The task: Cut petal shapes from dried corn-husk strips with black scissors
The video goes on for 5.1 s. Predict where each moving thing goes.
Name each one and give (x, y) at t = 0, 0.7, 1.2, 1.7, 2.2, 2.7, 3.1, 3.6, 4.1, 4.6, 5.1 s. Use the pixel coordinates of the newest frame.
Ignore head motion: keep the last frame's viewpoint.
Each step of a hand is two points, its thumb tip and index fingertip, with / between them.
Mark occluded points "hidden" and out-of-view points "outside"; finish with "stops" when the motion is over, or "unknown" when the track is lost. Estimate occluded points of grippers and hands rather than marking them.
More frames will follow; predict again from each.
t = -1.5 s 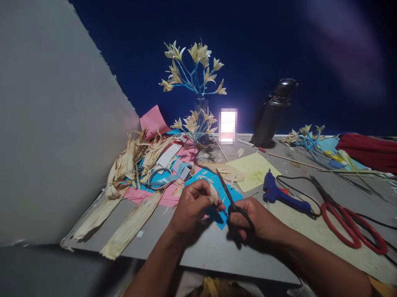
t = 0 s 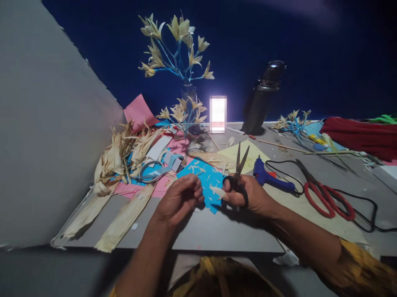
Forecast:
black scissors: (237, 177) (250, 164) (255, 160) (273, 148) (267, 151) (239, 181) (223, 176) (227, 167) (227, 171) (230, 165) (231, 167)
small corn-husk petal: (218, 192) (230, 177) (231, 138) (227, 137) (231, 141) stops
narrow dried corn-husk strip: hidden hidden (225, 194) (225, 194) (225, 194) (225, 194) (216, 189) (205, 184) (217, 192) (214, 188) (218, 188)
left hand: (202, 182)/(200, 189) (235, 172)/(225, 177) (232, 140)/(226, 138) (230, 132)/(227, 132) (220, 137)/(225, 133) (151, 192)/(147, 190) (181, 188)/(181, 187) (202, 187)/(197, 195) (220, 191)/(213, 197) (211, 196)/(204, 202) (219, 192)/(213, 197)
right hand: (221, 200)/(227, 193) (229, 176)/(235, 172) (239, 170)/(241, 171) (255, 156)/(254, 160) (249, 160)/(251, 164) (230, 196)/(232, 190) (215, 191)/(217, 183) (216, 185)/(216, 179) (217, 186)/(222, 186) (221, 178)/(219, 173) (223, 182)/(224, 178)

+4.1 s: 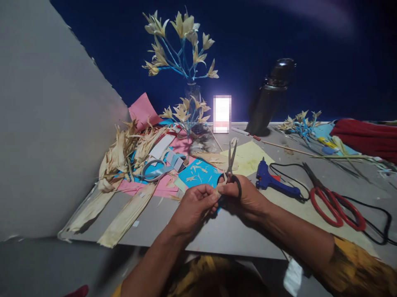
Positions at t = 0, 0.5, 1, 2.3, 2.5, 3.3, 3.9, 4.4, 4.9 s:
black scissors: (229, 173) (233, 167) (233, 170) (231, 174) (233, 172) (238, 165) (234, 164) (216, 188) (218, 188)
narrow dried corn-husk strip: (218, 193) (215, 189) (219, 190) (217, 197) (216, 196) (216, 195) (210, 191) (208, 172) (211, 175)
left hand: (222, 194)/(214, 200) (212, 199)/(205, 204) (220, 195)/(214, 200) (218, 192)/(215, 195) (221, 193)/(216, 198) (217, 199)/(211, 201) (211, 192)/(205, 195) (210, 173)/(205, 180) (211, 174)/(206, 180)
right hand: (218, 189)/(223, 188) (223, 181)/(221, 175) (225, 185)/(226, 180) (217, 191)/(220, 186) (219, 190)/(222, 185) (226, 182)/(228, 181) (225, 174)/(223, 178) (214, 198)/(218, 213) (214, 196)/(220, 213)

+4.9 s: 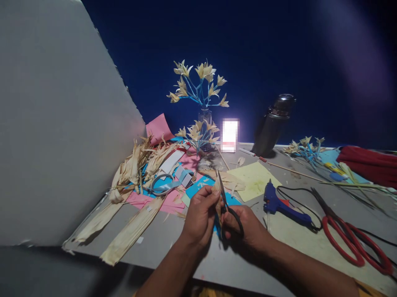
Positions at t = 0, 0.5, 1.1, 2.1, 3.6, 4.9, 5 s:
black scissors: (226, 207) (225, 207) (226, 208) (238, 197) (247, 184) (226, 212) (225, 211)
narrow dried corn-husk strip: (217, 193) (214, 195) (213, 196) (222, 205) (224, 209) (213, 179) (213, 179)
left hand: (221, 192)/(216, 198) (218, 193)/(215, 198) (217, 194)/(215, 200) (225, 205)/(217, 208) (216, 213)/(214, 216) (218, 187)/(213, 194) (217, 187)/(213, 194)
right hand: (223, 214)/(228, 234) (224, 215)/(229, 237) (224, 213)/(231, 236) (222, 215)/(227, 207) (235, 201)/(237, 197) (218, 220)/(224, 233) (218, 220)/(227, 235)

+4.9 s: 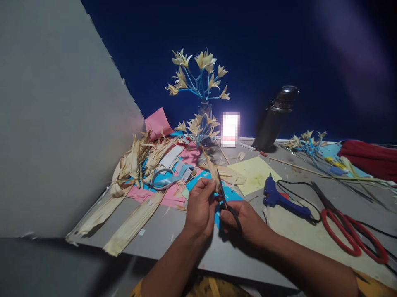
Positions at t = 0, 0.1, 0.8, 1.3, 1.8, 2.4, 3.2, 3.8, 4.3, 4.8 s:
black scissors: (226, 205) (225, 204) (225, 204) (225, 205) (225, 211) (229, 203) (249, 188) (242, 188) (225, 209) (227, 211)
narrow dried corn-husk strip: (213, 172) (213, 173) (216, 182) (214, 187) (206, 190) (206, 195) (228, 201) (224, 197) (205, 184) (206, 185)
left hand: (218, 180)/(213, 187) (217, 180)/(213, 187) (217, 184)/(214, 192) (215, 186)/(213, 192) (207, 191)/(202, 196) (208, 198)/(203, 202) (230, 200)/(225, 205) (222, 194)/(217, 198) (207, 185)/(204, 189) (208, 185)/(205, 190)
right hand: (219, 212)/(224, 225) (218, 212)/(227, 227) (221, 211)/(230, 230) (221, 212)/(231, 234) (220, 223)/(234, 239) (220, 217)/(226, 220) (230, 200)/(236, 196) (227, 200)/(231, 203) (224, 223)/(227, 231) (219, 228)/(233, 234)

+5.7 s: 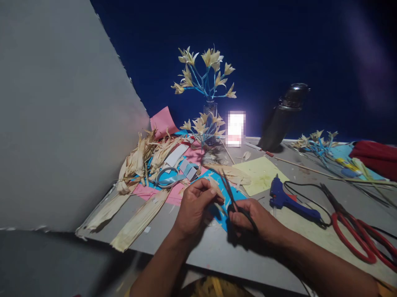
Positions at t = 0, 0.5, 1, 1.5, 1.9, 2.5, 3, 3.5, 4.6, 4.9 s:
black scissors: (234, 205) (249, 190) (246, 190) (251, 184) (248, 189) (230, 206) (232, 206) (231, 207) (250, 189) (252, 188)
narrow dried corn-husk strip: (216, 189) (233, 198) (229, 205) (237, 208) (234, 201) (218, 183) (219, 184) (219, 186) (235, 209) (236, 206)
left hand: (218, 190)/(213, 193) (234, 198)/(229, 205) (231, 202)/(225, 205) (238, 212)/(231, 213) (237, 205)/(230, 208) (222, 189)/(215, 189) (223, 188)/(217, 189) (222, 190)/(218, 191) (237, 210)/(228, 214) (240, 207)/(234, 208)
right hand: (226, 219)/(237, 227) (232, 207)/(235, 205) (232, 208)/(237, 203) (238, 198)/(240, 196) (232, 207)/(236, 201) (229, 216)/(233, 229) (226, 216)/(236, 230) (224, 221)/(237, 234) (235, 205)/(239, 199) (235, 202)/(240, 197)

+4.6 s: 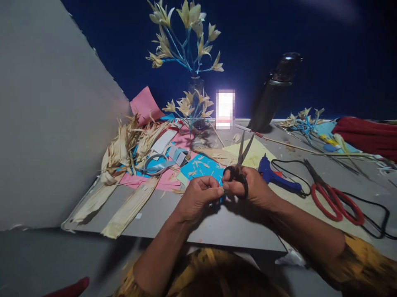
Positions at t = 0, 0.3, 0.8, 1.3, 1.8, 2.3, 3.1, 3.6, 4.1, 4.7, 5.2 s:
black scissors: (237, 169) (239, 168) (241, 168) (237, 169) (238, 169) (234, 172) (243, 163) (253, 151) (257, 149) (255, 149) (255, 145)
narrow dried corn-husk strip: (222, 189) (223, 186) (221, 184) (224, 193) (223, 192) (222, 190) (220, 178) (230, 162) (236, 158) (234, 161) (234, 163)
left hand: (224, 190)/(216, 194) (227, 187)/(222, 189) (220, 182)/(216, 187) (225, 191)/(218, 195) (224, 189)/(218, 194) (225, 191)/(219, 194) (218, 178)/(216, 179) (234, 161)/(223, 165) (234, 159)/(230, 159) (231, 161)/(227, 161) (231, 164)/(226, 161)
right hand: (222, 185)/(227, 180) (222, 183)/(227, 177) (221, 182)/(226, 178) (226, 191)/(227, 186) (224, 190)/(226, 184) (220, 194)/(224, 186) (224, 176)/(229, 173) (234, 163)/(236, 161) (236, 155)/(240, 158) (236, 156)/(240, 158) (241, 155)/(241, 155)

